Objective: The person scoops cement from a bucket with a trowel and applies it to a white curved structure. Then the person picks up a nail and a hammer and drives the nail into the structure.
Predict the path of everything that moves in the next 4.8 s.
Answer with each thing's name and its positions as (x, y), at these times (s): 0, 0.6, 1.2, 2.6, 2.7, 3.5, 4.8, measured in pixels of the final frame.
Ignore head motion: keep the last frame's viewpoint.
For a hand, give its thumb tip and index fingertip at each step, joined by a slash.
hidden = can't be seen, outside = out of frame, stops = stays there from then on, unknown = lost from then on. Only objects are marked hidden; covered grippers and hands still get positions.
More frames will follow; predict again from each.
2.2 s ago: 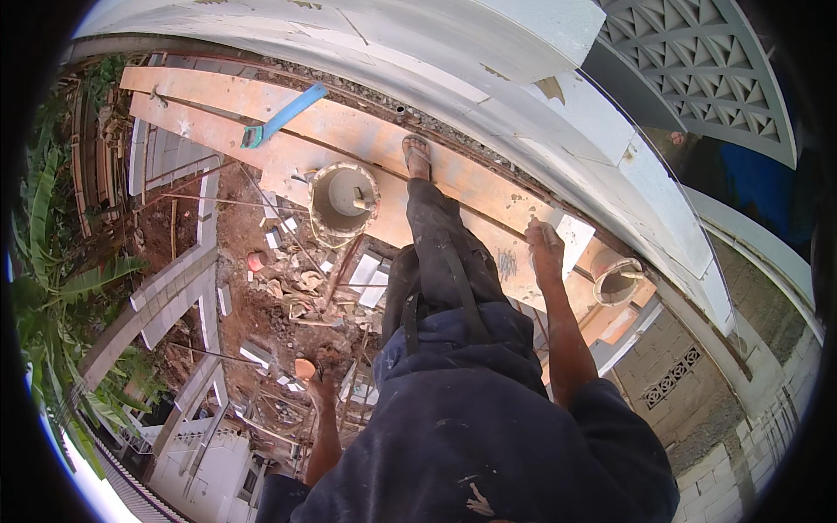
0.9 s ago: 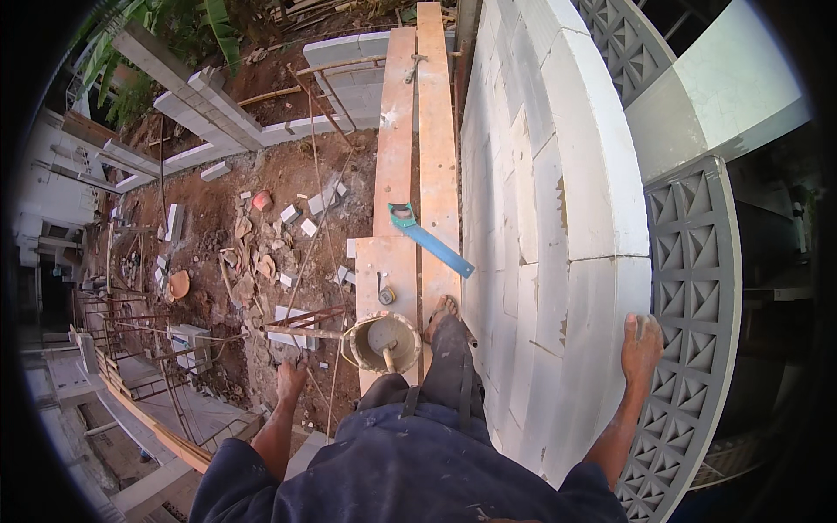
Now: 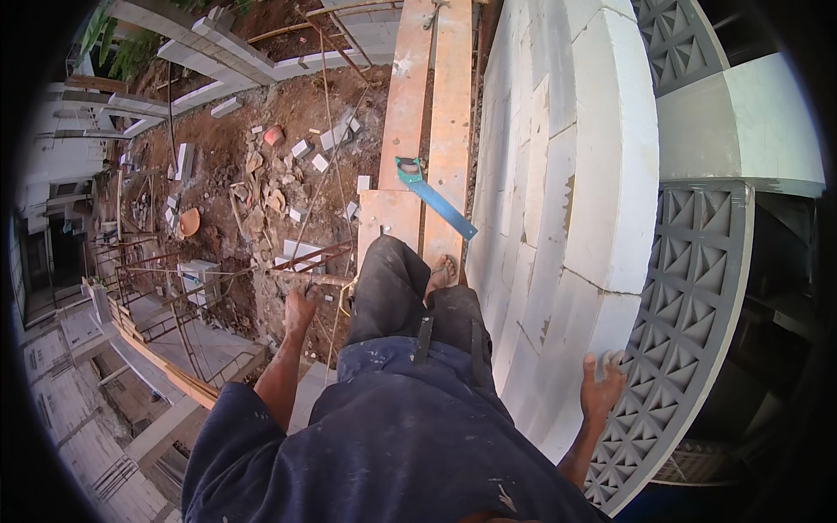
claw hammer: (433, 14) (433, 14) (433, 14) (433, 14) (433, 14) (447, 10) outside
bunch of nails: hidden hidden hidden (385, 55) (386, 49) (433, 22) (594, 186)
left hand: (312, 288)/(304, 289) (310, 268)/(304, 270) (311, 182)/(299, 187) (388, 51)/(389, 60) (393, 44)/(393, 52) (436, 22)/(428, 23) (590, 175)/(596, 176)
right hand: (585, 358)/(610, 357) (599, 356)/(616, 359) (629, 47)/(653, 50) outside outside (456, 21)/(460, 24) outside

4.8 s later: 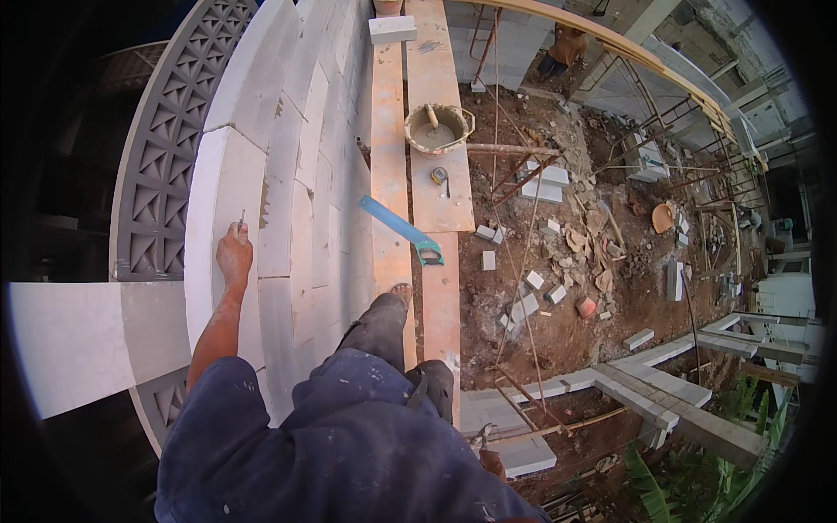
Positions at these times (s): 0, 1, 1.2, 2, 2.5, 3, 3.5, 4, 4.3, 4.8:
claw hammer: (485, 443) hidden hidden hidden (454, 137) (453, 80) (468, 37) (479, 5) outside outside
bunch of nails: (242, 220) (182, 174) (197, 96) (313, 82) (329, 14) (337, 6) outside outside outside outside
left hand: (245, 226)/(242, 232) (185, 167)/(187, 182) (199, 91)/(197, 108) (317, 81)/(320, 87) (331, 14)/(331, 20) (339, 5)/(338, 11) outside outside outside outside
right hand: (480, 448)/(478, 457) (479, 326)/(479, 335) (472, 288)/(472, 298) (461, 180)/(462, 186) (449, 135)/(451, 138) (442, 76)/(443, 85) (454, 74)/(459, 83) outside/(480, 1) outside outside

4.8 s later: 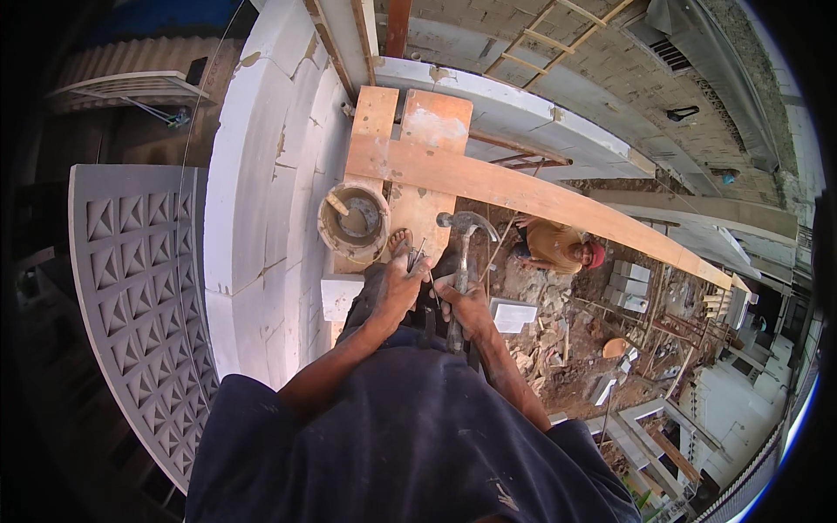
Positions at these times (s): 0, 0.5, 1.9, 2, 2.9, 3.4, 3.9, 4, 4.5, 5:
claw hammer: (462, 268) (459, 190) (436, 69) (431, 64) (423, 91) (410, 84) (395, 88) stops
bunch of nails: (416, 256) (377, 192) (425, 81) (418, 74) (386, 75) (386, 77) (382, 74) (383, 73) stops
single steel nail: (432, 280) (437, 192) (430, 80) (423, 74) hidden hidden hidden hidden hidden (377, 71)
left hand: (428, 259)/(420, 271) (386, 188)/(391, 200) (415, 81)/(419, 79) (407, 74)/(413, 72) (380, 77)/(381, 70) (377, 80)/(382, 71) (375, 78)/(380, 71) (376, 78)/(380, 70) (376, 75)/(380, 71) (376, 72)/(371, 69)
right hand: (436, 283)/(434, 287) (445, 202)/(444, 210) (428, 74)/(430, 81) (423, 69)/(428, 77) (412, 95)/(413, 103) (407, 89)/(401, 98) (399, 89)/(387, 100) (402, 89)/(389, 98) (399, 88)/(387, 97) (398, 86)/(387, 91)

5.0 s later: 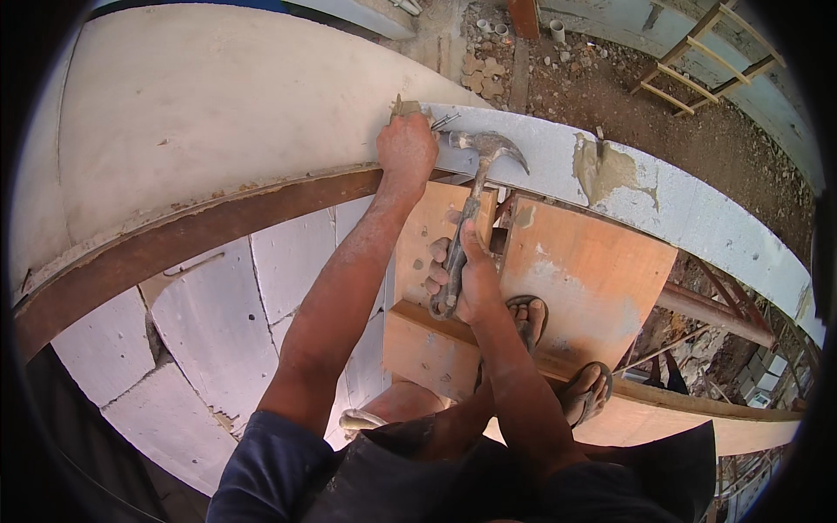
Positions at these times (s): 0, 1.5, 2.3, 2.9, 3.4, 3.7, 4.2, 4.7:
claw hammer: (472, 207) (507, 204) (485, 205) (458, 203) (501, 216) (504, 215) (456, 205) (497, 216)
bunch of nails: (443, 122) (443, 124) (435, 108) (432, 101) (431, 103) (431, 104) (431, 105) (439, 100)
left hand: (434, 139)/(421, 132) (431, 137)/(417, 121) (426, 137)/(411, 106) (423, 131)/(418, 96) (423, 127)/(413, 99) stops
right hand: (479, 215)/(451, 227) (500, 213)/(468, 240) (474, 216)/(448, 243) (452, 213)/(431, 240) (480, 219)/(451, 245) (484, 220)/(454, 248) (452, 212)/(432, 245) (482, 220)/(454, 246)

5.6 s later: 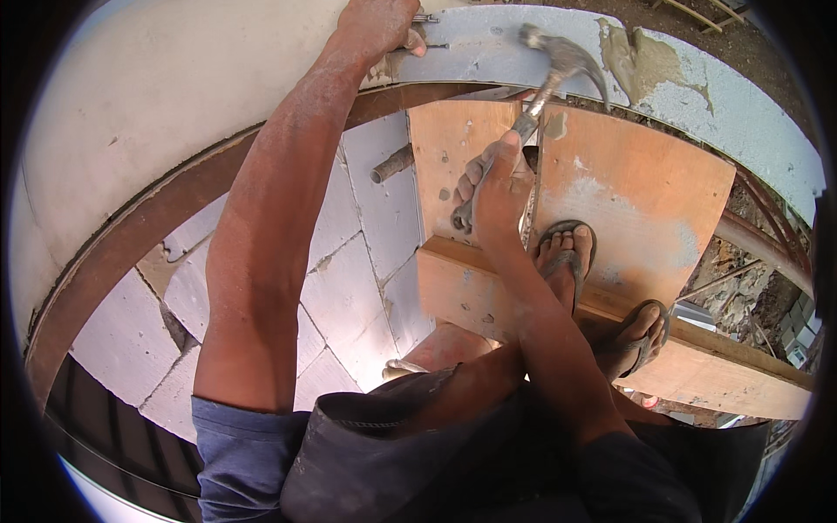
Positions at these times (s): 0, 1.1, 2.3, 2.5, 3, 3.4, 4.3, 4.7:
claw hammer: (528, 122) (528, 129) (510, 130) (515, 135) (455, 116) (469, 114) (505, 120) (510, 120)
single steel nail: (437, 46) hidden hidden hidden (420, 48) (428, 47) stops
left hand: (411, 47)/(399, 13) (410, 34)/(413, 26) (398, 44)/(396, 4) (401, 40)/(399, 2) (387, 49)/(378, 24) (393, 44)/(389, 17) (393, 19)/(382, 10) (382, 20)/(375, 13)
right hand: (491, 132)/(474, 164) (512, 134)/(505, 172) (491, 140)/(474, 168) (484, 134)/(466, 161) (441, 123)/(433, 159) (459, 123)/(444, 155) (502, 137)/(476, 165) (509, 127)/(480, 158)

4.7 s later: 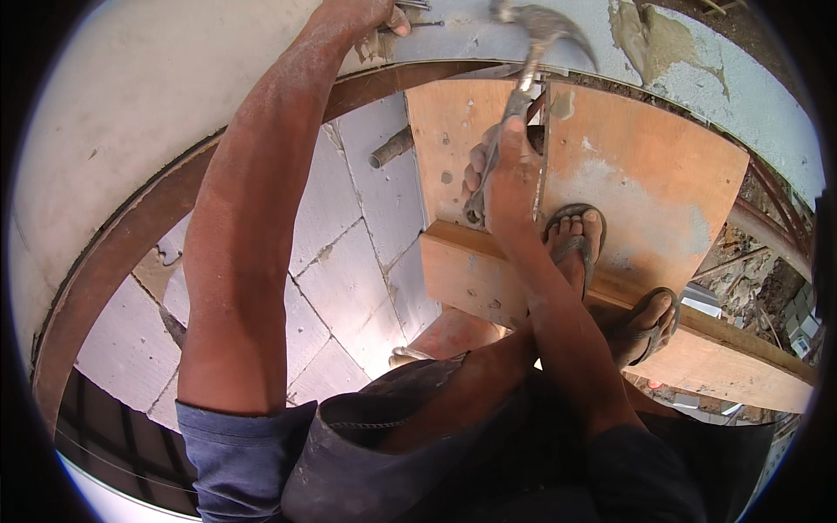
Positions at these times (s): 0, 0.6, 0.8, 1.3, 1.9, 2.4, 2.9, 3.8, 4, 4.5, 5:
claw hammer: (519, 99) (491, 102) (518, 96) (565, 97) (554, 93) (572, 100) (507, 93) (483, 98) (546, 87) (598, 100) (542, 99)
right hand: (518, 107)/(487, 140) (504, 114)/(475, 146) (518, 111)/(492, 146) (552, 105)/(512, 132) (540, 118)/(504, 132) (548, 118)/(511, 137) (483, 119)/(472, 149) (482, 119)/(473, 154) (532, 111)/(508, 144) (569, 111)/(534, 127) (495, 113)/(474, 145)

